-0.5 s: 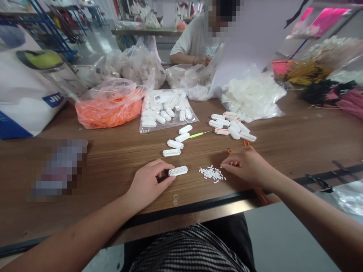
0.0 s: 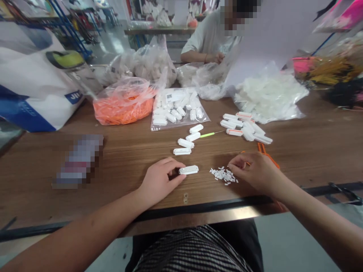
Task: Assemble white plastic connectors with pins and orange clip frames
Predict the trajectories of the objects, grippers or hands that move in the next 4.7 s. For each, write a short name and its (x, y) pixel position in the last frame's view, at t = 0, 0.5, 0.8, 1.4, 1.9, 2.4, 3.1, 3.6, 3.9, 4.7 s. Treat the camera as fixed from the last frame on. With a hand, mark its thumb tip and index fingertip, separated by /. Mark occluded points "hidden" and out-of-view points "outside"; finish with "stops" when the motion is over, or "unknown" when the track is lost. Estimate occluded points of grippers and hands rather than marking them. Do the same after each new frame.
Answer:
small white pin: (228, 167) (183, 170) (182, 171) hidden hidden hidden hidden hidden hidden hidden
small white pin: hidden hidden hidden hidden hidden hidden (223, 158) (224, 158) (211, 159) (184, 169)
right hand: (231, 166)/(232, 173) (184, 171)/(187, 173) (184, 171)/(187, 174) (183, 170)/(186, 179) (188, 173)/(186, 177) (228, 160)/(229, 166) (228, 156)/(228, 162) (227, 157)/(228, 163) (213, 161)/(213, 166) (189, 169)/(190, 176)

